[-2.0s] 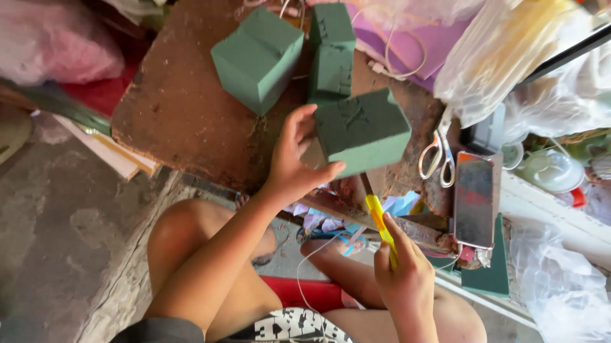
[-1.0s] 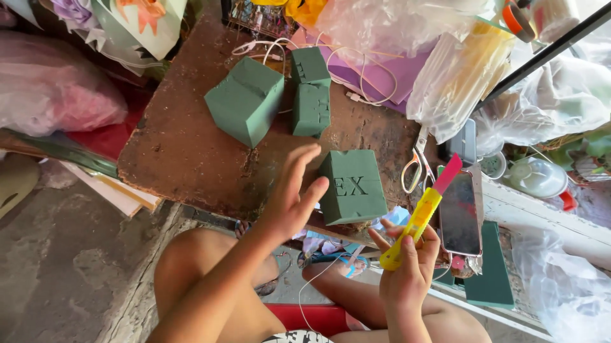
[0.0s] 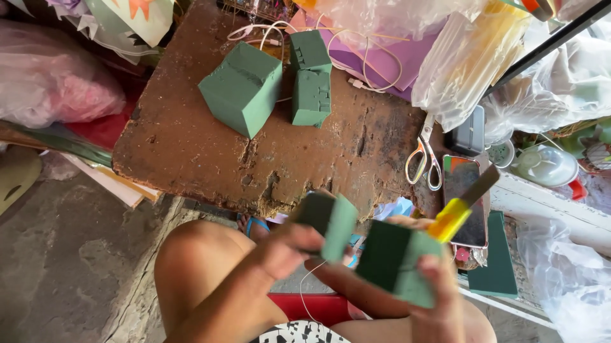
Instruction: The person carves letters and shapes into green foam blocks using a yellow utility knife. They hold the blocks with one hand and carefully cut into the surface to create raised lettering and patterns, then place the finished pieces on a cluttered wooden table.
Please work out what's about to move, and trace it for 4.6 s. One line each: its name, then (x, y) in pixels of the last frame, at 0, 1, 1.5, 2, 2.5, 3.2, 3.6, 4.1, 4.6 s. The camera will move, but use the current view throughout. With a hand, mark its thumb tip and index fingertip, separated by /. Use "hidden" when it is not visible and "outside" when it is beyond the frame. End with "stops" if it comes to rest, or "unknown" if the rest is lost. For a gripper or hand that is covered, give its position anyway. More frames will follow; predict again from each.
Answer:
yellow utility knife: (453, 216) (395, 214) (390, 176) (408, 222) (360, 208) (328, 190) stops
green foam block marked EX: (327, 226) (411, 118) stops
small plain green foam block: (399, 261) (387, 153) stops
green foam block marked OT: (241, 89) (241, 89) (276, 174) (303, 157) (299, 157) (276, 153) stops
left hand: (321, 241)/(341, 209) (276, 117)/(197, 71) (283, 223)/(230, 155) (303, 198)/(255, 132) (300, 196)/(266, 145) (282, 191)/(249, 142) stops
right hand: (424, 260)/(416, 227) (392, 226)/(365, 218) (384, 186)/(367, 196) (409, 235)/(402, 231) (377, 240)/(370, 206) (353, 219)/(338, 190) (352, 218)/(337, 191) stops

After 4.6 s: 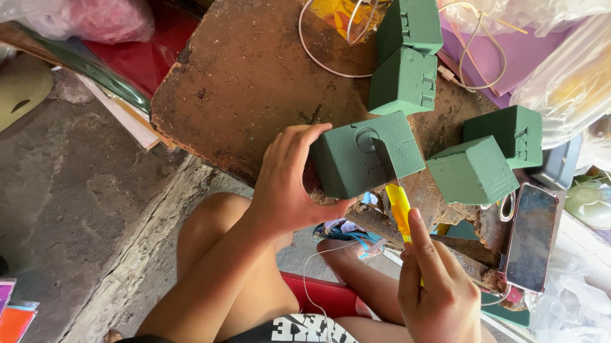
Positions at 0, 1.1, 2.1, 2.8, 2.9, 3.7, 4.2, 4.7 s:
yellow utility knife: (399, 206) (369, 210) (503, 255) (482, 288) (484, 285) (427, 236) (373, 215) (376, 211)
green foam block marked OT: (368, 154) (368, 153) (419, 293) (402, 305) (402, 296) (325, 147) stops
left hand: (354, 196)/(328, 128) (350, 195)/(328, 128) outside/(419, 280) (385, 324)/(393, 243) (387, 316)/(391, 217) (294, 131)/(276, 97) (321, 190)/(281, 118) (320, 189)/(283, 120)
right hand: (418, 246)/(416, 215) (384, 247)/(379, 216) (471, 341)/(436, 242) (438, 336)/(446, 300) (438, 327)/(447, 291) (431, 270)/(436, 257) (389, 260)/(390, 229) (393, 254)/(392, 223)

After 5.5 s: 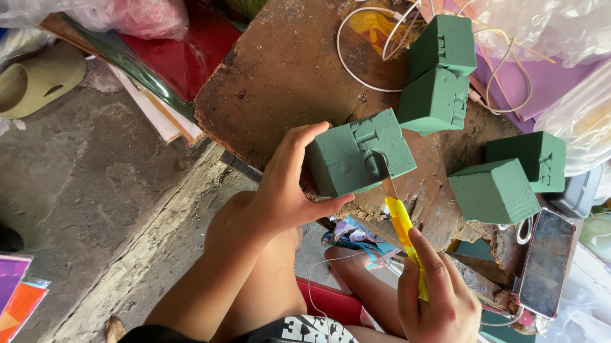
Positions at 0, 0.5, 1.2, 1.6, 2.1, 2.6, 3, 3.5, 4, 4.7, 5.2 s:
yellow utility knife: (400, 219) (399, 219) (399, 222) (370, 215) (502, 265) (542, 307) (546, 292) (532, 269) (439, 245) (448, 202) (448, 202)
green foam block marked OT: (360, 153) (361, 153) (360, 154) (363, 155) (392, 259) (458, 336) (392, 294) (373, 134) stops
rough-edged green foam block: hidden hidden hidden hidden hidden hidden (471, 319) (463, 275) (444, 251) (410, 257) (399, 276)
left hand: (352, 193)/(325, 125) (351, 194)/(326, 126) (351, 196)/(326, 127) (351, 194)/(327, 127) (343, 258)/(340, 167) outside/(426, 234) (374, 294)/(398, 223) (426, 241)/(432, 186) (370, 235)/(380, 182) (379, 257)/(385, 192) (392, 278)/(411, 236)
right hand: (413, 260)/(415, 232) (415, 259)/(415, 232) (417, 262)/(413, 233) (388, 252)/(377, 229) (453, 296)/(460, 274) outside/(483, 301) outside/(496, 289) (499, 292)/(482, 254) (429, 255)/(428, 267) (470, 225)/(471, 218) (416, 286)/(418, 239)

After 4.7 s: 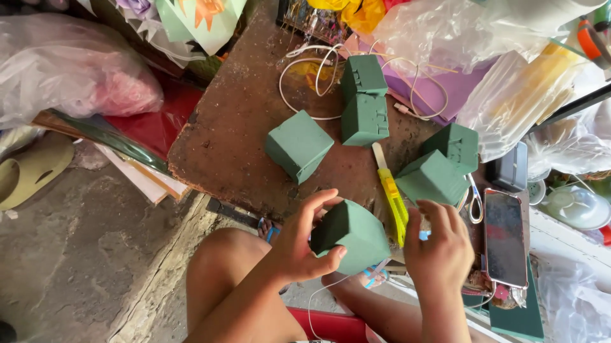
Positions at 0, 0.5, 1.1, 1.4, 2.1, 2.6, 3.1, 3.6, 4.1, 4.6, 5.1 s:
yellow utility knife: (391, 195) (391, 195) (391, 195) (397, 205) (467, 290) (425, 323) (417, 311) (413, 309) (406, 303) (401, 294) (396, 293)
green foam block marked OT: (299, 146) (299, 146) (299, 146) (299, 146) (299, 146) (299, 146) (275, 122) (360, 142) (360, 171) (406, 146) (427, 136)
rough-edged green foam block: (350, 237) (355, 261) (358, 254) (353, 227) (380, 248) (403, 226) outside stops
left hand: (340, 251)/(334, 195) (351, 265)/(364, 228) (344, 241)/(359, 208) (335, 242)/(333, 205) (376, 232)/(348, 189) (324, 165)/(323, 131) (291, 117)/(231, 87) (354, 137)/(309, 86) (352, 197)/(335, 144) (400, 176)/(380, 129) (418, 159)/(386, 109)
right hand: (414, 209)/(416, 204) (375, 269)/(374, 231) (413, 240)/(417, 212) (408, 238)/(417, 218) (446, 316)/(448, 300) (401, 323)/(407, 320) (396, 317)/(393, 314) (401, 313)/(393, 311) (394, 306)/(388, 306) (386, 298)/(384, 299) (382, 299)/(378, 299)

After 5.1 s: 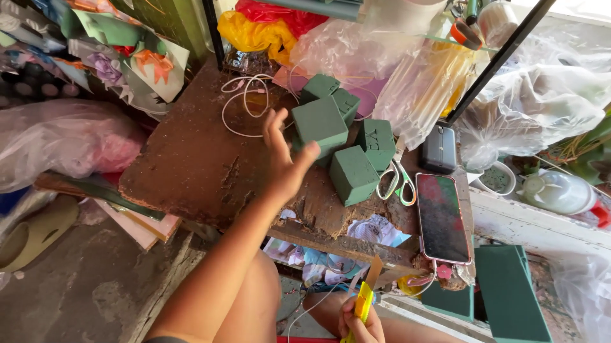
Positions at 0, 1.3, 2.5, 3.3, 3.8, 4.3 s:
yellow utility knife: (364, 301) (358, 305) (349, 301) (350, 306) outside outside
green foam block marked EX: (377, 141) (377, 141) (377, 141) (365, 142) (358, 74) (327, 63)
small plain green foam block: (354, 175) (378, 197) (363, 90) stops
green foam block marked OT: (319, 125) (327, 128) (282, 100) (277, 100) stops
long green FLOTEX foam brick: (511, 293) (511, 293) (511, 293) (511, 293) (511, 293) (525, 304)
left hand: (311, 144)/(285, 111) (369, 228)/(384, 194) (293, 129)/(284, 82) (372, 150)/(369, 120) (352, 91)/(352, 65) (318, 125)/(307, 90)
right hand: (348, 309)/(345, 310) (344, 306)/(341, 309) (336, 312)/(332, 312) (346, 324)/(340, 316) (568, 325)/(573, 340) (548, 331)/outside

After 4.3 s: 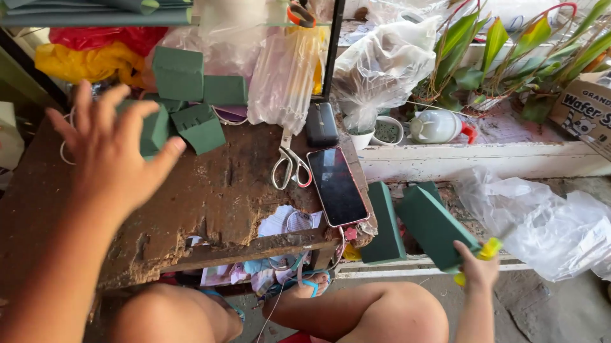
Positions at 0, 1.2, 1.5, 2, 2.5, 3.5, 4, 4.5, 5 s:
yellow utility knife: (488, 251) (330, 325) (333, 267) (302, 256) (246, 292) (216, 295) (260, 229) (221, 237) (144, 202)
long green FLOTEX foam brick: (437, 229) (170, 259) (133, 222) (124, 222) (69, 285) (158, 340) (93, 246) (32, 261) (53, 257)
left hand: (178, 145)/(151, 112) (82, 312)/(45, 247) (121, 284)/(31, 247) (111, 285)/(29, 244) outside outside/(73, 266) (24, 329)/(18, 314) (38, 340)/outside (67, 317)/outside
right hand: (458, 243)/(479, 244) (300, 311)/(323, 287) (318, 278)/(324, 262) (296, 271)/(299, 266) (231, 312)/(239, 307) (202, 329)/(218, 289) (269, 245)/(270, 236) (234, 253)/(229, 234) (171, 212)/(150, 192)

